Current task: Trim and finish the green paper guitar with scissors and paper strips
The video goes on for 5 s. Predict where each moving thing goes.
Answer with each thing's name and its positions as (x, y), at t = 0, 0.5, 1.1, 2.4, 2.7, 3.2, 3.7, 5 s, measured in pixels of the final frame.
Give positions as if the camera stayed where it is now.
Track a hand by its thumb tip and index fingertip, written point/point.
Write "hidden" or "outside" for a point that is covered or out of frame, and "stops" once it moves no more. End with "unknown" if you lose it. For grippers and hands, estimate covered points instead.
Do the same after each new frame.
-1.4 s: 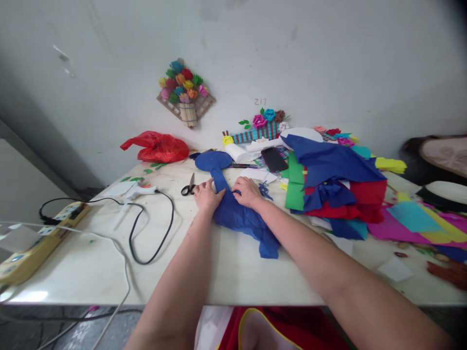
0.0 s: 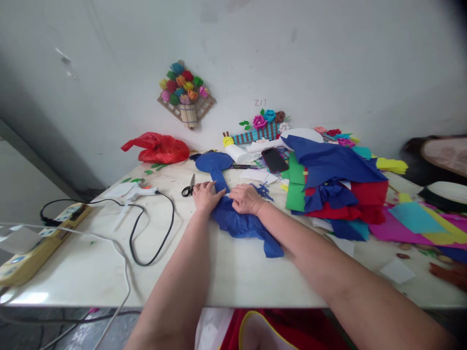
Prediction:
left hand: (224, 190)/(216, 182) (218, 189)/(215, 180) (219, 191)/(223, 192) (216, 192)/(213, 195) (216, 192)/(212, 196) (212, 190)/(210, 191) (238, 189)/(238, 179) unknown
right hand: (234, 201)/(232, 201) (233, 202)/(231, 200) (233, 197)/(230, 193) (234, 190)/(233, 190) (234, 191)/(230, 187) (228, 193)/(223, 194) (230, 191)/(224, 190) (231, 200)/(226, 192)

